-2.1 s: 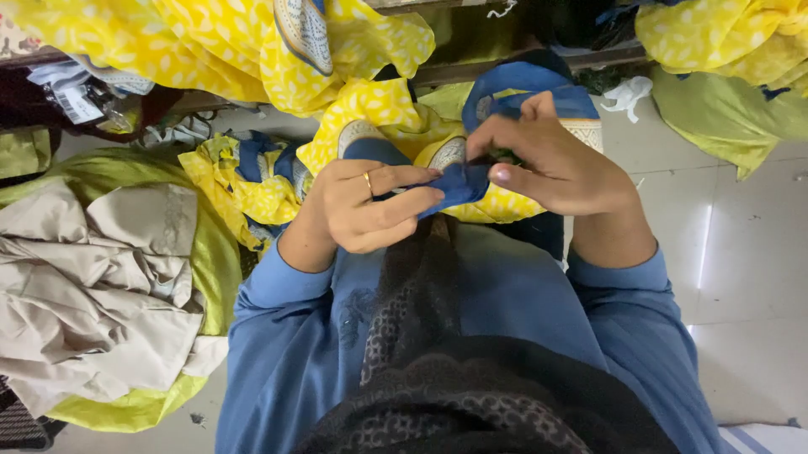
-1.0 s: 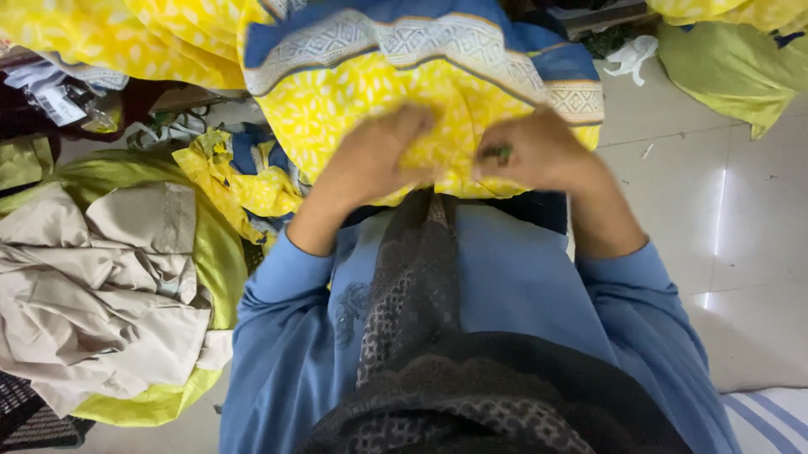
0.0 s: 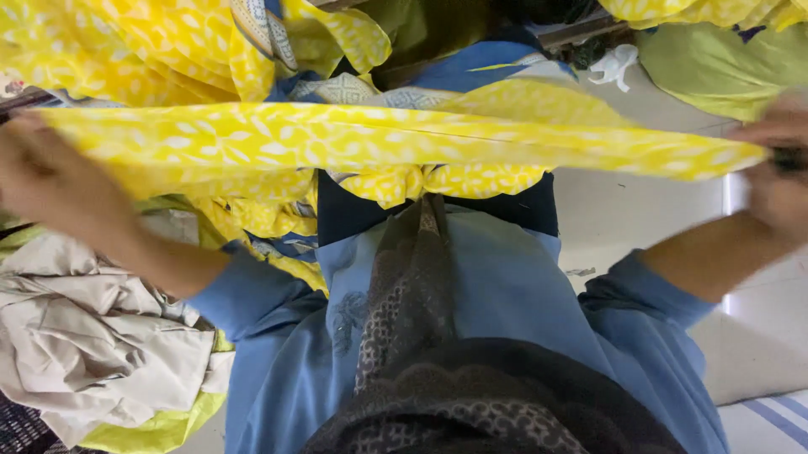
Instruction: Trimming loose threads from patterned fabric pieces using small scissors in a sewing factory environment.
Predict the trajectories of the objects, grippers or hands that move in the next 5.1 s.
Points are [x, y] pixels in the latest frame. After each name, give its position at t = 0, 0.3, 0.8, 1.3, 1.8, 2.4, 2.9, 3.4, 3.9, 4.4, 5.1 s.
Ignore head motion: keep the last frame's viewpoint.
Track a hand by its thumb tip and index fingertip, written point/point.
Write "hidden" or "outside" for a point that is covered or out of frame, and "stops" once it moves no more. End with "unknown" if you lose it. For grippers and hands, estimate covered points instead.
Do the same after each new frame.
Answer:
yellow leaf-print garment with blue border: [423, 139] [446, 137] [436, 140] [442, 134] [443, 127] [448, 149] [459, 138] [438, 123] stops
small black thread snips: [788, 160] [541, 133] [538, 138] [502, 137] [531, 140] [737, 99] [626, 119] [518, 171] [562, 117] [523, 157] [522, 166]
left hand: [40, 141]/[43, 126] [449, 163]/[440, 97] [469, 148]/[475, 144] [458, 148]/[474, 149] [460, 154]/[465, 156] [312, 160]/[303, 173] [496, 140]/[468, 138] [465, 147]/[428, 160] [483, 164]/[480, 131] [467, 152]/[446, 108] [463, 156]/[440, 105]
right hand: [744, 157]/[725, 134] [510, 129]/[515, 143] [483, 135]/[480, 124] [504, 149]/[484, 141] [505, 137]/[499, 126] [690, 63]/[690, 69] [585, 92]/[588, 91] [476, 140]/[468, 127] [515, 96]/[513, 105] [468, 147]/[467, 137] [468, 148]/[467, 139]

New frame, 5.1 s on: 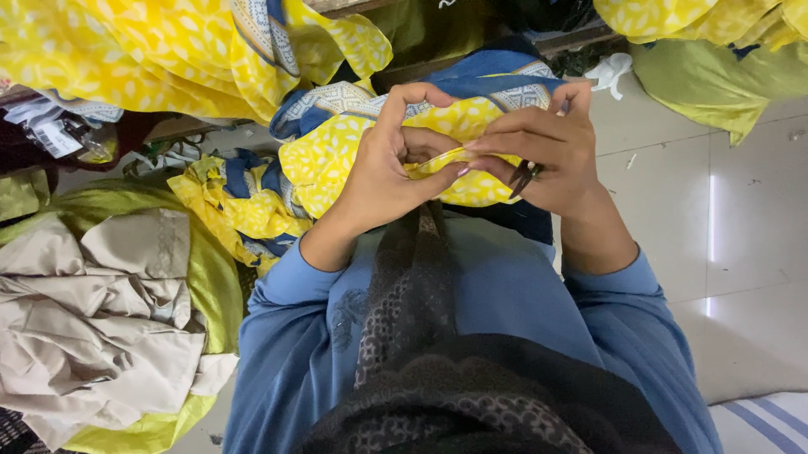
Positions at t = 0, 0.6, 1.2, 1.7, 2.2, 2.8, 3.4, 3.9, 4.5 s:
yellow leaf-print garment with blue border: [442, 132] [433, 139] [434, 149] [433, 153] [429, 147] [442, 151] [437, 145] [453, 145] [481, 138]
small black thread snips: [525, 174] [536, 127] [487, 134] [487, 139] [503, 139] [519, 117] [501, 148] [631, 142] outside
left hand: [466, 163]/[445, 111] [468, 175]/[479, 162] [467, 172]/[483, 115] [470, 175]/[488, 117] [474, 177]/[482, 89] [470, 183]/[471, 92] [462, 174]/[446, 61] [308, 175]/[305, 183] [536, 144]/[515, 131]
right hand: [471, 154]/[470, 145] [485, 122]/[492, 133] [493, 136]/[477, 138] [483, 141]/[487, 148] [451, 146]/[472, 150] [496, 129]/[490, 105] [473, 148]/[473, 142] [807, 71]/[777, 55] [784, 99]/[800, 85]

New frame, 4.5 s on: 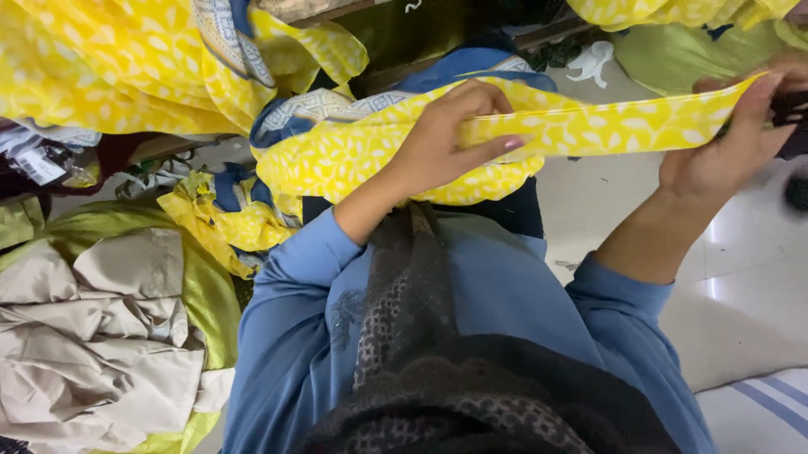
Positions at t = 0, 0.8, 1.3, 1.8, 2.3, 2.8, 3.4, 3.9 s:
yellow leaf-print garment with blue border: [461, 136] [436, 139] [433, 139] stops
small black thread snips: [785, 110] [550, 113] [547, 105] [486, 129] [497, 140] [541, 90] [475, 124] [469, 118]
left hand: [513, 140]/[492, 128] [468, 155]/[461, 126] [461, 158]/[477, 108] [460, 155]/[479, 98] [455, 151]/[470, 79] [459, 160]/[468, 103] [458, 159]/[461, 77] [459, 163]/[468, 81]
right hand: [757, 77]/[772, 62] [493, 111]/[499, 107] [522, 107]/[504, 91] [480, 128]/[473, 139] [492, 123]/[467, 131] [506, 95]/[501, 76] [472, 121]/[464, 125] [470, 115]/[464, 126]

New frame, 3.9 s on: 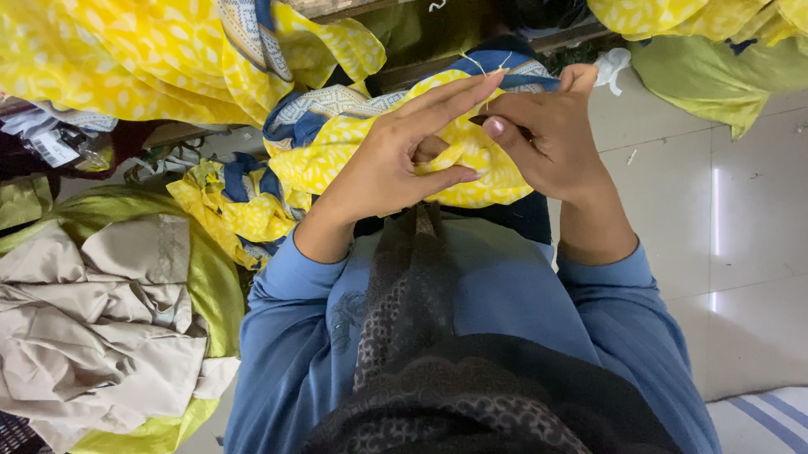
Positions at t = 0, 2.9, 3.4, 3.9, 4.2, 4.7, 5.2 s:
yellow leaf-print garment with blue border: [448, 141] [457, 129] [552, 118] [441, 145] [485, 146] [488, 148] [459, 157]
small black thread snips: [490, 121] [650, 57] [702, 68] [771, 83] outside outside [701, 50]
left hand: [477, 166]/[494, 83] [434, 147]/[410, 68] [448, 149]/[445, 110] [189, 130]/[183, 107] [393, 108]/[394, 89] [379, 146]/[406, 150] [417, 132]/[389, 146]
right hand: [491, 118]/[484, 128] [634, 91]/[649, 48] unknown

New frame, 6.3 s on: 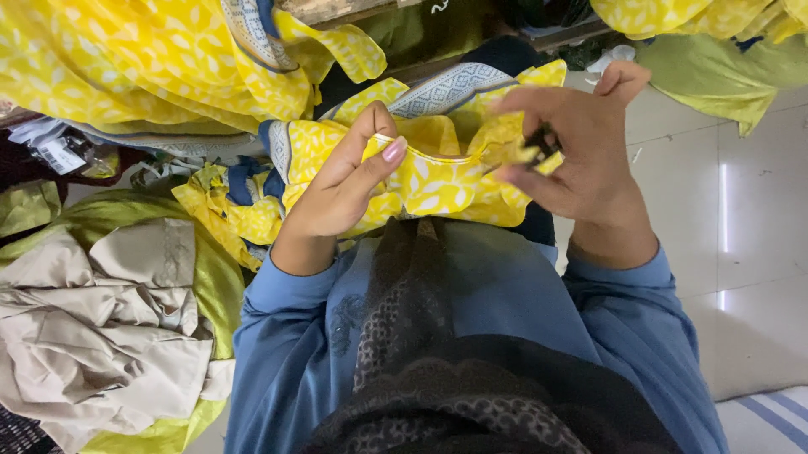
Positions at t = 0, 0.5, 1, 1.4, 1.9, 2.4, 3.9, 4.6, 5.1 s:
yellow leaf-print garment with blue border: [429, 164] [429, 164] [427, 164] [432, 156] [432, 156] [440, 156] [424, 148] stops
small black thread snips: [533, 149] [499, 165] [510, 162] [587, 121] [672, 91] [681, 75] [503, 159] [483, 163] [545, 130]
left hand: [397, 144]/[389, 156] [396, 146]/[385, 158] [397, 145]/[387, 155] [401, 169]/[385, 183] [341, 127]/[354, 101] [384, 162]/[368, 174] [398, 152]/[373, 167] [407, 159]/[379, 173] [392, 136]/[368, 157]
right hand: [503, 169]/[500, 109] [494, 180]/[495, 153] [520, 158]/[490, 164] [542, 132]/[520, 126] [620, 97]/[606, 94] [629, 73]/[616, 76] [492, 158]/[482, 156] [467, 165]/[468, 160] [520, 135]/[521, 113]

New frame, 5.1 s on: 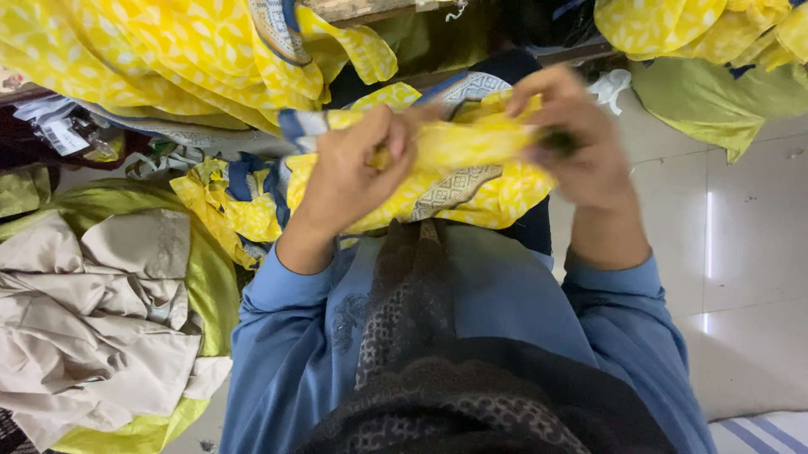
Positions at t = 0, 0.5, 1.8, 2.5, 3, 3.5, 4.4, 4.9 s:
yellow leaf-print garment with blue border: [436, 151] [528, 129] hidden [450, 149] [427, 160] [435, 148] [446, 158] [444, 154]
small black thread snips: [555, 141] [721, 91] hidden hidden hidden [616, 82] [679, 106] [756, 102]
left hand: [409, 137]/[385, 156] [555, 162]/[574, 74] unknown
right hand: [530, 145]/[533, 124] [664, 85]/[649, 73] unknown

